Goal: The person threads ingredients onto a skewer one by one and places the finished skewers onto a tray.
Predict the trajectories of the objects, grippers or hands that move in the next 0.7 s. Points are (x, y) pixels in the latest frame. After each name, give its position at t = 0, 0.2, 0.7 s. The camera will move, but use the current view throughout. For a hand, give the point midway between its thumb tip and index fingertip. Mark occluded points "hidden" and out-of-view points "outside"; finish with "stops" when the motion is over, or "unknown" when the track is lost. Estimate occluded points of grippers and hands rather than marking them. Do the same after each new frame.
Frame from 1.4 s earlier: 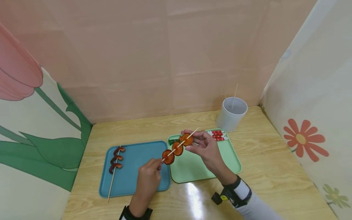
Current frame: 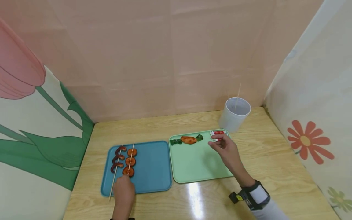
right hand: (219, 140) (225, 135) (241, 98)

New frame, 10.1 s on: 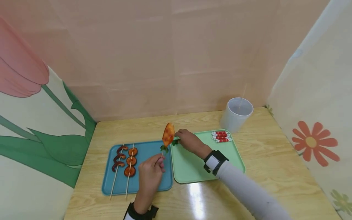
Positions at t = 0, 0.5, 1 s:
orange toy chicken wing: (168, 134) (168, 136) (173, 142)
long green toy pepper: (176, 142) (176, 142) (188, 128)
left hand: (171, 157) (170, 159) (173, 164)
right hand: (185, 140) (187, 143) (195, 129)

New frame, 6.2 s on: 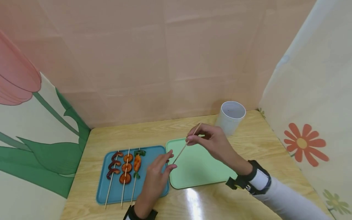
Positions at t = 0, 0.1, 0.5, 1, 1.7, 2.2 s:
wooden skewer: (186, 145) (184, 147) (166, 161) (162, 163) (163, 163) (168, 162)
red and white toy crab stick: hidden hidden hidden (213, 143) (213, 139) (205, 132)
left hand: (184, 159) (184, 160) (177, 164) (173, 166) (173, 166) (176, 168)
right hand: (199, 139) (196, 142) (200, 141) (222, 142) (223, 143) (213, 131)

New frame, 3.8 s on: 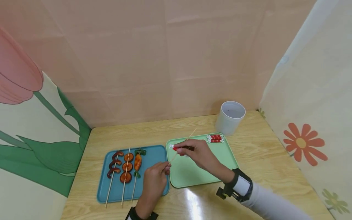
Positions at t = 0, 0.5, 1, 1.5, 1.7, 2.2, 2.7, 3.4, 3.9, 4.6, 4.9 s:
wooden skewer: (176, 154) (165, 154) (166, 155) (171, 157) (174, 156) (176, 157) (176, 156) (171, 153) (162, 153) (162, 153) (168, 156)
red and white toy crab stick: (178, 150) (165, 153) (165, 156) (170, 158) (172, 158) (174, 159) (175, 157) (170, 154) (161, 155) (161, 154) (168, 157)
red and white toy crab stick: (216, 141) (215, 141) (214, 142) (205, 133) (199, 128) (194, 131) (188, 137) (172, 149) (163, 150) (163, 150) (170, 152)
red and white toy crab stick: (216, 138) (216, 138) (216, 138) (216, 138) (216, 138) (216, 138) (216, 138) (216, 138) (213, 137) (213, 138) (205, 131)
left hand: (176, 166) (170, 165) (168, 168) (171, 169) (173, 169) (175, 170) (176, 170) (172, 167) (165, 167) (165, 167) (167, 169)
right hand: (185, 148) (205, 142) (225, 141) (215, 134) (208, 130) (204, 133) (196, 140) (188, 148) (226, 138) (225, 139) (213, 132)

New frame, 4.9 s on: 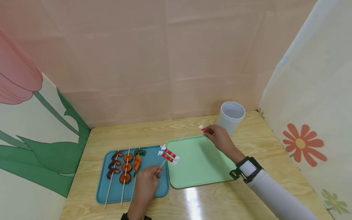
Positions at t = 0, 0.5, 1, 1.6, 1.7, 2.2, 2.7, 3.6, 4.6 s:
wooden skewer: (168, 156) (171, 157) (172, 156) (174, 155) (174, 155) (163, 154) (158, 155) (165, 159) (169, 159)
red and white toy crab stick: (168, 158) (171, 158) (171, 158) (173, 156) (173, 155) (163, 156) (158, 156) (165, 159) (169, 161)
red and white toy crab stick: (170, 153) (174, 154) (174, 153) (176, 150) (175, 150) (165, 151) (161, 151) (168, 155) (172, 156)
red and white toy crab stick: (205, 131) (194, 130) (194, 131) (180, 145) (179, 145) (169, 146) (165, 145) (173, 150) (177, 152)
red and white toy crab stick: (215, 136) (215, 136) (215, 136) (215, 136) (215, 136) (213, 136) (212, 137) (191, 131) (191, 133)
left hand: (168, 170) (169, 170) (169, 170) (173, 169) (173, 168) (164, 169) (159, 169) (165, 171) (168, 172)
right hand: (213, 133) (203, 132) (202, 134) (189, 147) (187, 148) (211, 134) (224, 136) (200, 133) (200, 136)

